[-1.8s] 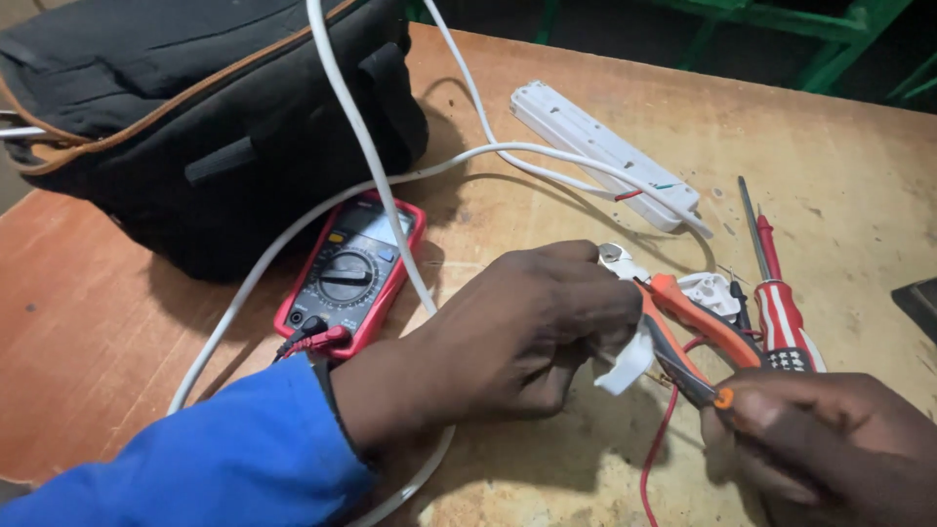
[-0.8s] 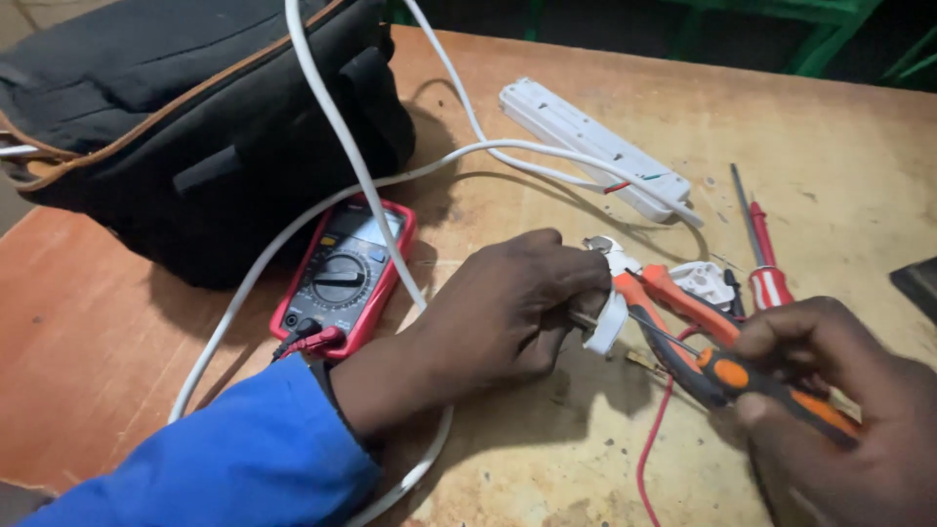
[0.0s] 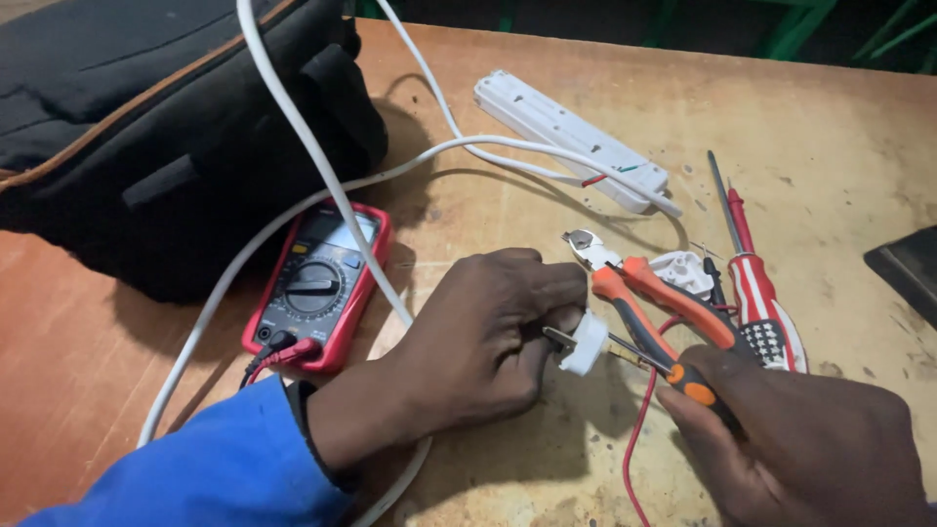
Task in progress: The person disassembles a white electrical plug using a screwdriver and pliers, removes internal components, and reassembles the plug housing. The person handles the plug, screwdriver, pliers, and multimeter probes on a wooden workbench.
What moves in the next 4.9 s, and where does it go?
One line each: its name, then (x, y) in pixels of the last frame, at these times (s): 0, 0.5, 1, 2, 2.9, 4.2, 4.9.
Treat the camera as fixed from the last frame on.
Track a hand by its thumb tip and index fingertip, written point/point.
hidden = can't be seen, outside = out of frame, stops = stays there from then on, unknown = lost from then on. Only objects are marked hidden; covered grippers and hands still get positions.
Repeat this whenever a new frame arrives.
orange and black screwdriver: (695, 388) (714, 371) (734, 356) (693, 370) (710, 386) (705, 386) (712, 356)
white plug with dark pins: (584, 344) (601, 361) (593, 331) (578, 327) (588, 348) (592, 343) (592, 319)
left hand: (523, 345)/(545, 339) (539, 356)/(553, 355) (523, 331)/(549, 327) (519, 328)/(531, 327) (536, 350)/(547, 347) (535, 343)/(547, 335) (524, 326)/(550, 313)
right hand: (672, 396)/(687, 366) (680, 357)/(680, 350) (759, 356)/(717, 311) (660, 383)/(682, 401) (692, 387)/(694, 419) (694, 389)/(668, 408) (719, 366)/(686, 351)

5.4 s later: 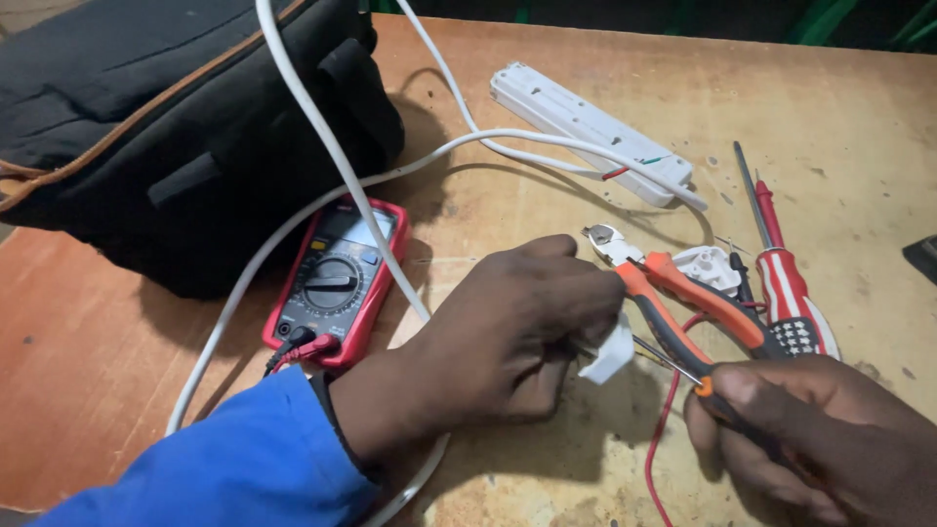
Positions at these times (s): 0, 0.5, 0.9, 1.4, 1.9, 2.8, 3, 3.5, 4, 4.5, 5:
orange and black screwdriver: (714, 394) (718, 387) (735, 360) (715, 400) (722, 390) (827, 395) (815, 397) (832, 401) (834, 401) (835, 392) (859, 334)
white plug with dark pins: (609, 354) (604, 350) (601, 314) (606, 359) (612, 349) (685, 326) (696, 330) (724, 346) (723, 347) (721, 338) (762, 281)
left hand: (548, 351)/(567, 340) (548, 345)/(556, 350) (542, 312)/(561, 308) (545, 367)/(564, 349) (547, 345)/(559, 342) (666, 349)/(651, 340) (675, 359)/(670, 347) (677, 372)/(687, 337) (632, 351)/(675, 296) (632, 308)/(644, 294) (553, 233)/(545, 248)
right hand: (719, 371)/(703, 466) (689, 405)/(711, 409) (665, 396)/(657, 354) (726, 398)/(695, 472) (704, 413)/(720, 397) (714, 382)/(711, 312) (697, 390)/(680, 280) (722, 404)/(702, 316) (718, 401)/(705, 318) (709, 387)/(717, 309) (746, 314)/(770, 268)

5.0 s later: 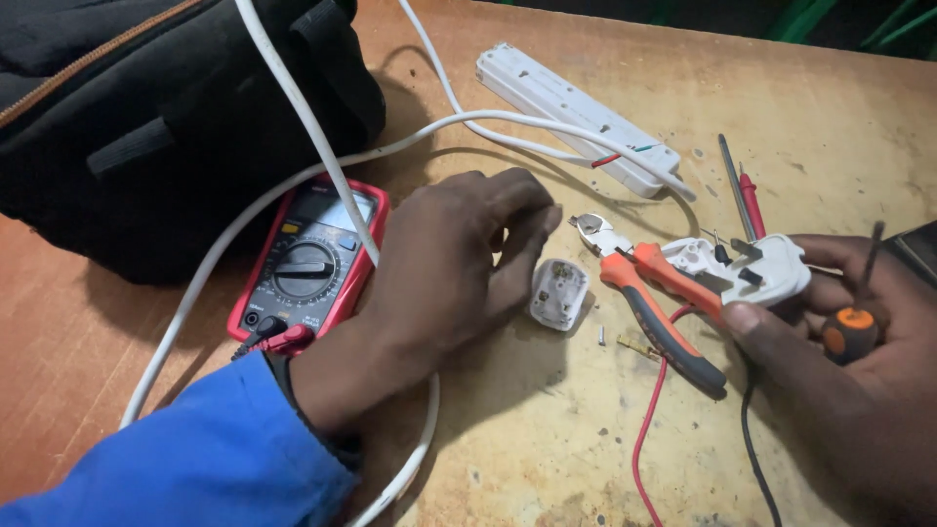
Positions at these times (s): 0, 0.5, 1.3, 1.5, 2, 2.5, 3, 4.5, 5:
orange and black screwdriver: (852, 326) (881, 294) (905, 253) (880, 256) (823, 358) (685, 368) (769, 358) (758, 356) (735, 370)
white plug with dark pins: (761, 272) (801, 244) (849, 226) (826, 232) (789, 226) stops
white plug base with brass terminals: (558, 293) (560, 286) (560, 273) (562, 278) (558, 290) (557, 276) (579, 281) (600, 289) (615, 297)
stars-and-stripes screwdriver: (742, 212) (763, 274) (741, 260) stops
brass plug pin: (637, 347) (637, 347) (637, 347) (637, 347) (637, 347) hidden hidden hidden (641, 327)
left hand: (551, 218)/(542, 234) (594, 302)/(572, 225) (568, 313)/(589, 233) (571, 322)/(587, 244) (570, 332)/(584, 257) (562, 320)/(582, 237) (590, 335)/(600, 245) (628, 335)/(624, 258) (627, 341)/(643, 269)
right hand: (741, 305)/(765, 260) (778, 270)/(802, 240) (816, 243)/(855, 230) (793, 252)/(842, 232) (706, 318)/(703, 311) (645, 371)/(647, 357) (696, 322)/(681, 313) (670, 321)/(656, 311) (656, 332)/(651, 323)

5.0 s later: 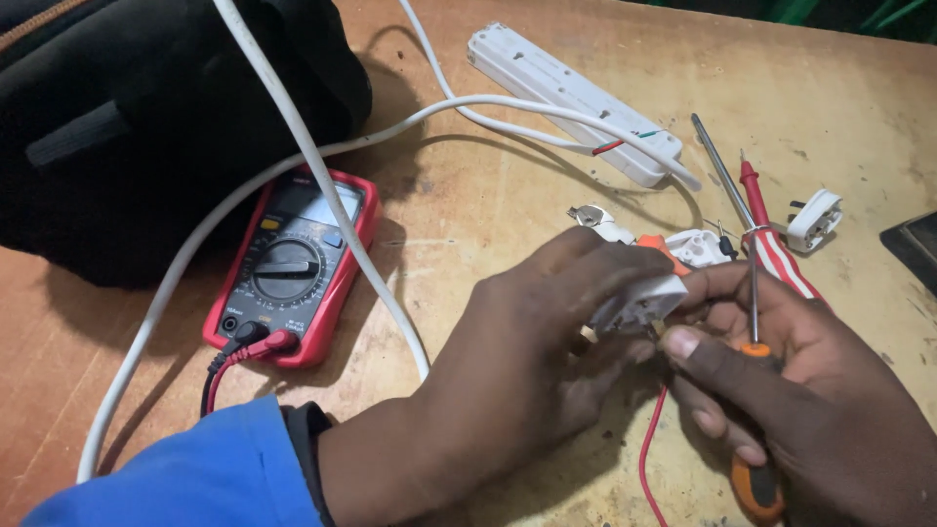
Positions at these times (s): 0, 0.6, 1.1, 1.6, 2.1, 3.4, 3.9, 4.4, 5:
orange and black screwdriver: (756, 373) (753, 376) (770, 367) (816, 387) (818, 397) (871, 429) (871, 430) (868, 426) (856, 419)
white plug base with brass terminals: (640, 303) (646, 313) (661, 320) (687, 352) (674, 345) (685, 361) (683, 345) (683, 344) (678, 338)
brass plug pin: (654, 328) hidden hidden (694, 303) (694, 308) (723, 328) (730, 321) (728, 319) (719, 312)
left hand: (648, 348)/(668, 272) (676, 366)/(681, 286) (655, 347)/(687, 289) (642, 350)/(681, 332) (645, 320)/(646, 326) (670, 334)/(649, 341) (673, 339)/(652, 333) (670, 330)/(650, 333) (652, 327)/(636, 321)
right hand: (671, 333)/(665, 323) (670, 328)/(674, 316) (683, 353)/(688, 310) (704, 357)/(721, 315) (706, 364)/(714, 315) (731, 385)/(752, 332) (733, 377)/(750, 334) (731, 370)/(746, 335) (719, 363)/(735, 324)

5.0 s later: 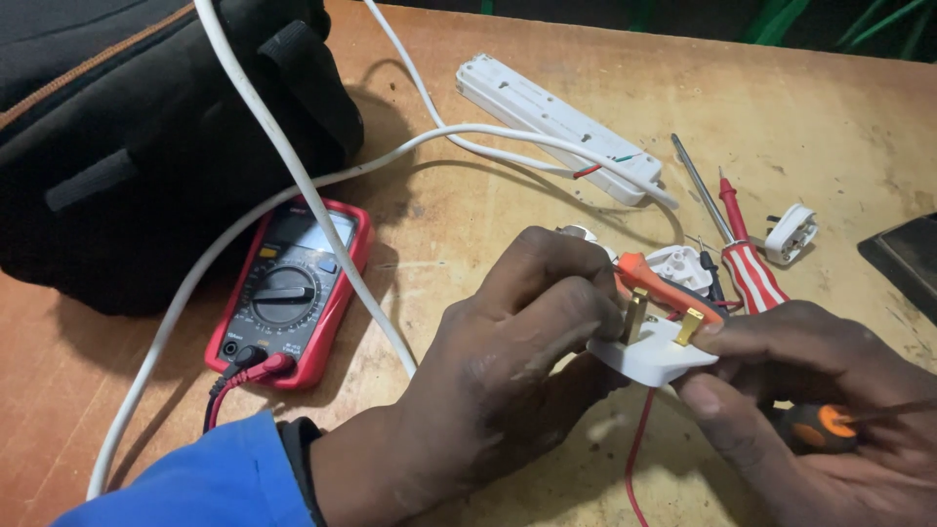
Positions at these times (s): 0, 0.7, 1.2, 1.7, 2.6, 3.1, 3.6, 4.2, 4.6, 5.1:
orange and black screwdriver: (824, 426) (832, 435) (820, 407) (782, 366) (759, 345) (910, 216) (887, 235) outside (906, 307) (888, 282)
white plug with dark pins: (791, 234) (791, 234) (791, 234) (791, 234) (791, 234) (791, 235) (798, 241) (833, 222) (771, 284) (748, 252)
white plug base with brass terminals: (653, 351) (655, 359) (647, 338) (555, 240) (543, 283) (553, 292) (557, 298) (561, 294) (566, 290) (581, 301)
brass plug pin: (688, 326) (689, 332) (676, 308) hidden hidden hidden hidden hidden hidden hidden
left hand: (626, 342)/(608, 337) (634, 350)/(615, 347) (636, 341)/(602, 342) (576, 246)/(524, 253) (551, 295)/(523, 266) (545, 316)/(536, 282) (543, 326)/(541, 285) (543, 327)/(544, 278) (555, 312)/(552, 281) (581, 288)/(567, 261)
right hand: (696, 375)/(710, 337) (698, 378)/(713, 343) (700, 360)/(699, 311) (684, 336)/(662, 316) (683, 316)/(660, 302) (819, 202)/(819, 179) (806, 241)/(799, 218) (861, 257)/(850, 219) (820, 306)/(821, 263) (785, 269)/(797, 249)

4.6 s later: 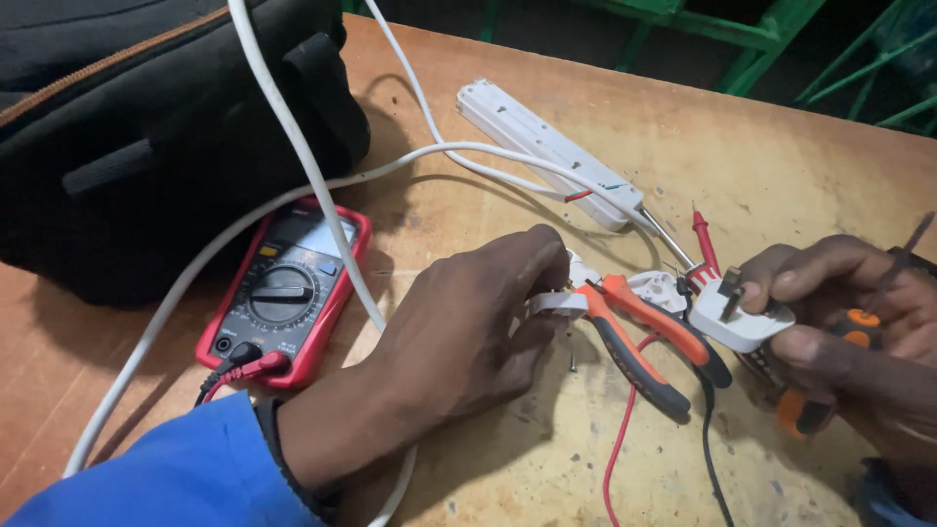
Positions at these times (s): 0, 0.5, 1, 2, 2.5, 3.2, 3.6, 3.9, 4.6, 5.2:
orange and black screwdriver: (852, 337) (837, 315) (847, 281) hidden hidden hidden hidden (695, 287) (672, 314) (669, 315)
white plug with dark pins: (739, 310) (719, 280) (750, 259) (768, 295) stops
white plug base with brass terminals: (556, 305) (569, 316) (548, 296) (507, 242) (505, 225) (551, 288) (555, 303) (563, 306) (561, 299) (547, 306)
orange-handled cutting pliers: (615, 310) (615, 310) (615, 310) (617, 310) (536, 402) stops
white plug cover: (657, 291) (657, 291) (657, 291) (657, 291) (657, 291) (636, 291) (642, 289) (622, 270) (596, 278) (576, 294)
left hand: (544, 325)/(545, 295) (570, 304)/(558, 278) (529, 277)/(536, 268) (486, 231)/(494, 221) (482, 214)/(492, 198) (531, 276)/(541, 263) (531, 298)/(541, 274) (547, 299)/(554, 278) (551, 297)/(545, 270) (544, 300)/(542, 280)
right hand: (780, 333)/(781, 294) (750, 298)/(761, 281) (760, 262)/(772, 258) (624, 378)/(642, 303) (569, 483)/(571, 378) (643, 322)/(628, 263) (626, 327)/(635, 260) (616, 287)/(623, 260) (611, 294)/(590, 245) (578, 327)/(577, 276)

